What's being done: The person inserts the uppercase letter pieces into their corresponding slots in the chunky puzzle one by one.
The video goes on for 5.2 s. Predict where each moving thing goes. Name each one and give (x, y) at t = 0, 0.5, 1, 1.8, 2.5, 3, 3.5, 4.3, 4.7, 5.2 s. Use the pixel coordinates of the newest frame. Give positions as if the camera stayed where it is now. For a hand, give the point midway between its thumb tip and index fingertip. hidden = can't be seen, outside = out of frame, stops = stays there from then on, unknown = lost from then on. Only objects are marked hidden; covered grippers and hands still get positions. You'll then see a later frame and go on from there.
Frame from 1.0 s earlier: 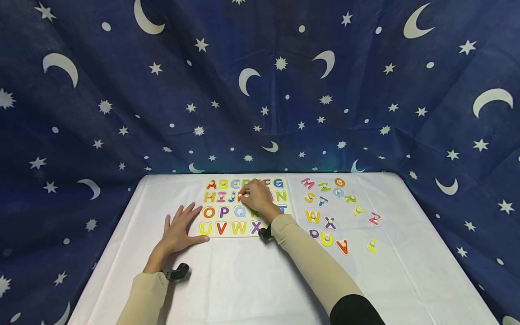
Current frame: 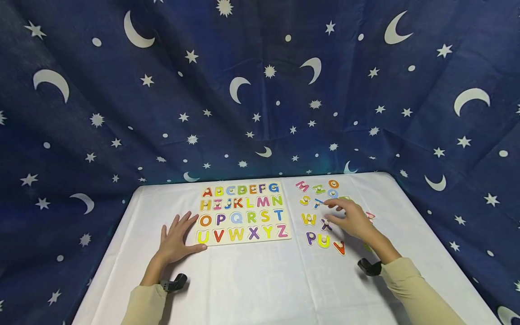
yellow letter L piece: (367, 246) (368, 245) (369, 244) (368, 243) (293, 195) (250, 201) stops
right hand: (327, 211) (367, 241) (370, 245) (370, 244) (294, 194) (251, 200) (247, 202) (260, 192) (294, 183) (306, 187)

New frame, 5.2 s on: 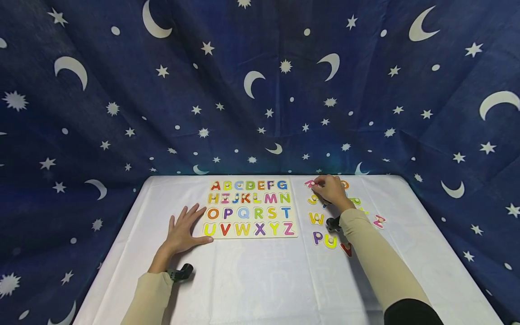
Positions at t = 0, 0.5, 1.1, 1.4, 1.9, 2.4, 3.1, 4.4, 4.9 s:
pink letter M piece: (310, 184) (310, 184) (306, 181) (293, 183) (273, 191) (269, 197) stops
right hand: (315, 186) (315, 186) (309, 181) (298, 183) (276, 191) (272, 197) (271, 197) (309, 188) (342, 188)

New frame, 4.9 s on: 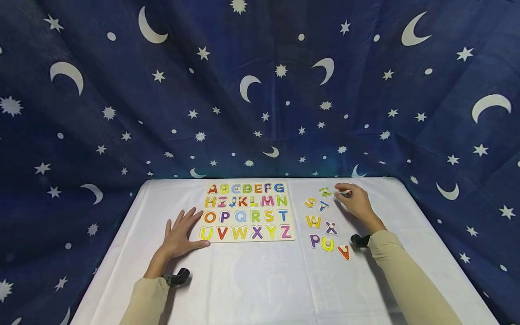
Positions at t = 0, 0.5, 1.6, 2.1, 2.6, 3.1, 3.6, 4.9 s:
green letter N piece: (325, 192) (324, 191) (310, 189) (282, 198) stops
right hand: (338, 191) (330, 191) (315, 190) (286, 196) (284, 201) (284, 200) (315, 182) (341, 186)

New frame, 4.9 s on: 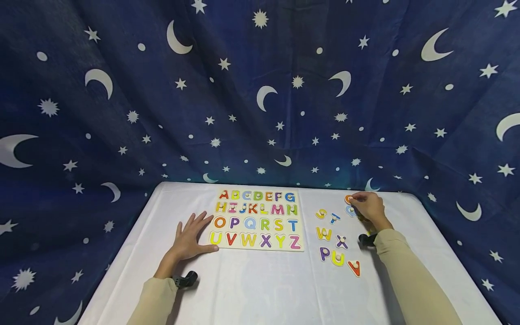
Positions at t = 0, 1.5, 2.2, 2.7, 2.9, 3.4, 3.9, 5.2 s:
orange letter O piece: (350, 200) (219, 221) stops
right hand: (354, 199) (222, 219) (219, 223) (240, 203) (254, 200) (283, 200) (317, 203) (327, 255)

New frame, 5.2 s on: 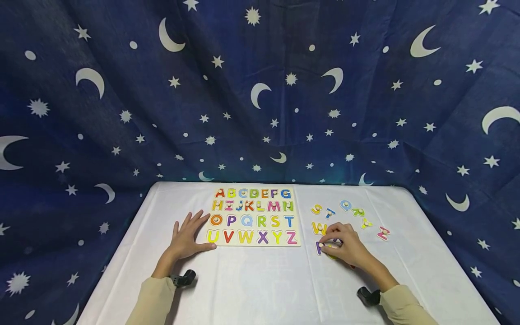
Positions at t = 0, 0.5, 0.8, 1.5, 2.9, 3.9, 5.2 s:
purple letter P piece: (320, 247) (305, 229) (274, 216) (231, 219) stops
right hand: (323, 249) (307, 231) (275, 216) (233, 219) (246, 212) (283, 212) (340, 215)

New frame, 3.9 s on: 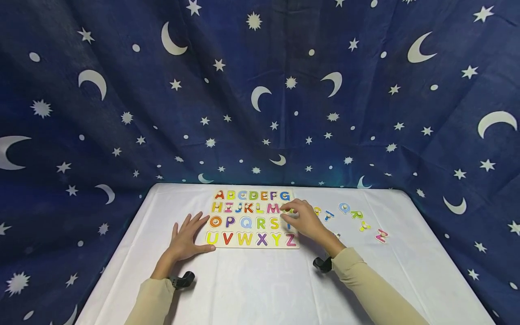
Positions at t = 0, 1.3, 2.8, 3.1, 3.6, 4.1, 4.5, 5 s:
light blue letter Q piece: (344, 208) (344, 208) (337, 204) (310, 199) (260, 210) (245, 222) stops
right hand: (282, 214) (339, 217) (342, 204) (313, 198) (262, 211) (246, 221) stops

